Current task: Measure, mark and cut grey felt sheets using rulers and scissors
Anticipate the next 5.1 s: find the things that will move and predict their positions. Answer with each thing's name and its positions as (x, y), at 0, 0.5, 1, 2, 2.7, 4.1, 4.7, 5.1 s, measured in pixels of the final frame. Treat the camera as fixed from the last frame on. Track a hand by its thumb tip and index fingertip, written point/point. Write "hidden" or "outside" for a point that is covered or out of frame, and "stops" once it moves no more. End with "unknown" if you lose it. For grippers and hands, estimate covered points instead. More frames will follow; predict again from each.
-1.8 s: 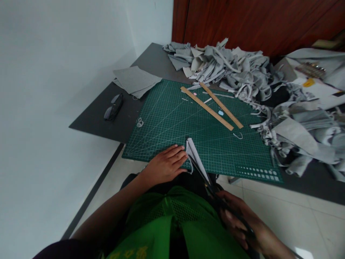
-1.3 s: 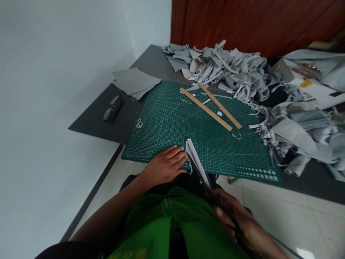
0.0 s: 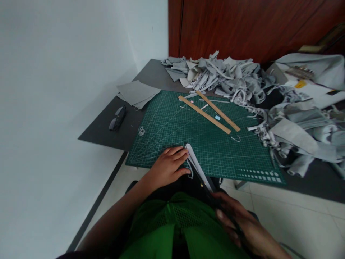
left hand: (190, 171)/(190, 156) (188, 169)/(187, 156) (187, 168)/(187, 157) (186, 168)/(185, 159) (187, 169)/(189, 153) (185, 166)/(183, 157) stops
right hand: (217, 209)/(210, 196) (218, 210)/(211, 197) (219, 210)/(210, 198) (221, 203)/(213, 194) (219, 207)/(213, 196) (215, 200)/(210, 192) (211, 202)/(207, 192) (210, 204)/(206, 193)

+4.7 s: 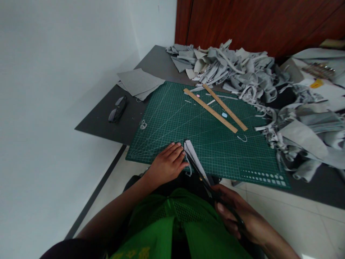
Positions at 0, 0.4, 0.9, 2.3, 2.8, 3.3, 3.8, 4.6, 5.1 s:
black scissors: (208, 188) (206, 187) (207, 187) (207, 187) (208, 187) (208, 189) (208, 188) (208, 188) (234, 171)
grey felt piece: (196, 160) (196, 160) (196, 159) (195, 160) (196, 159) (195, 160) (195, 160) (195, 160) (198, 168)
left hand: (187, 165)/(186, 155) (187, 164)/(185, 155) (188, 164)/(185, 155) (184, 158)/(185, 151) (182, 157)/(186, 151) (181, 159)/(185, 151) (183, 158)/(186, 152) (183, 157)/(186, 150) (189, 159)/(185, 152)
right hand: (215, 204)/(209, 192) (214, 205)/(208, 192) (214, 204)/(208, 192) (215, 203)/(208, 192) (218, 202)/(209, 193) (218, 202)/(210, 193) (220, 202)/(211, 192) (217, 202)/(209, 191) (235, 190)/(227, 175)

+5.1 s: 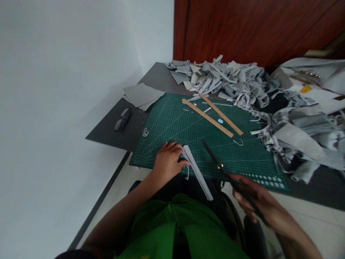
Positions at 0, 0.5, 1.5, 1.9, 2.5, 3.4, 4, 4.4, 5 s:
black scissors: (224, 170) (223, 139) (212, 128) (245, 120) stops
grey felt piece: (197, 171) (200, 158) (206, 139) (207, 144) (203, 130) (204, 129) (205, 123) (203, 122) (200, 123)
thin grey felt offcut strip: (188, 171) (186, 164) (190, 139) (191, 135) (246, 112) (243, 114) stops
left hand: (188, 163)/(184, 156) (190, 146)/(186, 148) (198, 127)/(193, 127) (199, 117)/(196, 120) (199, 109)/(195, 114) (201, 105)/(198, 109) (208, 113)/(204, 119) (206, 114)/(203, 117) (196, 112)/(198, 99)
right hand: (231, 192)/(224, 178) (227, 153)/(225, 144) (223, 142)/(215, 138) (197, 128)/(190, 127) (242, 109)/(245, 107) (205, 119)/(204, 116) (206, 117)/(205, 119) (197, 124)/(205, 112) (203, 120)/(200, 120)

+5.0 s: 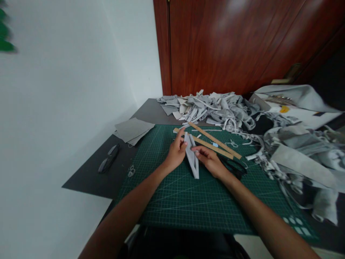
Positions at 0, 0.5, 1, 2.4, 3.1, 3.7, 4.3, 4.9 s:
left hand: (187, 143)/(187, 130) (192, 154)/(197, 150) (191, 145)/(185, 146) (183, 142)/(181, 140) (182, 143)/(179, 144) (182, 150)/(181, 147) (188, 151)/(187, 148) (200, 151)/(194, 148)
right hand: (194, 152)/(192, 152) (195, 152)/(196, 146) (197, 156)/(204, 158) (205, 148)/(212, 150) (203, 144)/(209, 146) (203, 146)/(202, 147) (198, 154)/(196, 151) (196, 149)/(199, 150)

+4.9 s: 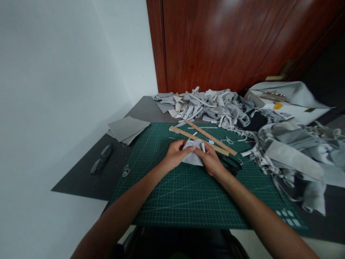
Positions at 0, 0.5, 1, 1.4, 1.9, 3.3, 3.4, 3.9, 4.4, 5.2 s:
grey felt piece: (194, 153) (191, 149) (189, 150) (193, 152) (193, 148) (194, 145) (194, 145) (191, 146) (192, 145) (192, 143)
left hand: (195, 149)/(190, 145) (189, 142)/(186, 142) (189, 141)/(184, 142) (192, 146)/(185, 146) (186, 139)/(183, 141) (183, 139)/(180, 139) (184, 140)/(180, 139) (181, 138)/(178, 140) (180, 137)/(179, 139) (176, 135)/(173, 133)
right hand: (192, 147)/(195, 148) (198, 142)/(197, 145) (198, 142)/(200, 141) (195, 144)/(196, 144) (205, 138)/(204, 143) (210, 137)/(211, 139) (210, 137)/(210, 139) (205, 139)/(207, 141) (206, 137)/(209, 139) (208, 136)/(211, 136)

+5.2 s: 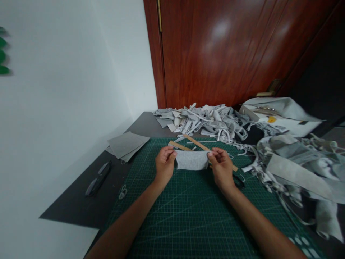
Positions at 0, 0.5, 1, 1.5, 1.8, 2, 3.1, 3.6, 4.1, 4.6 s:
grey felt piece: (192, 160) (190, 159) (192, 164) (191, 164) (191, 173) (192, 174) (191, 178) (194, 177) (193, 178) (193, 175)
left hand: (176, 152)/(173, 149) (175, 152)/(173, 150) (177, 155)/(177, 152) (180, 156)/(179, 154) (189, 163)/(188, 157) (191, 164)/(190, 158) (190, 163)/(190, 159) (196, 167)/(193, 159) (194, 165)/(193, 164) (195, 166)/(190, 158)
right hand: (208, 152)/(211, 152) (207, 152)/(210, 152) (209, 154)/(208, 157) (204, 155)/(205, 159) (193, 163)/(196, 164) (193, 165)/(195, 164) (192, 166)/(194, 169) (194, 166)/(196, 169) stops

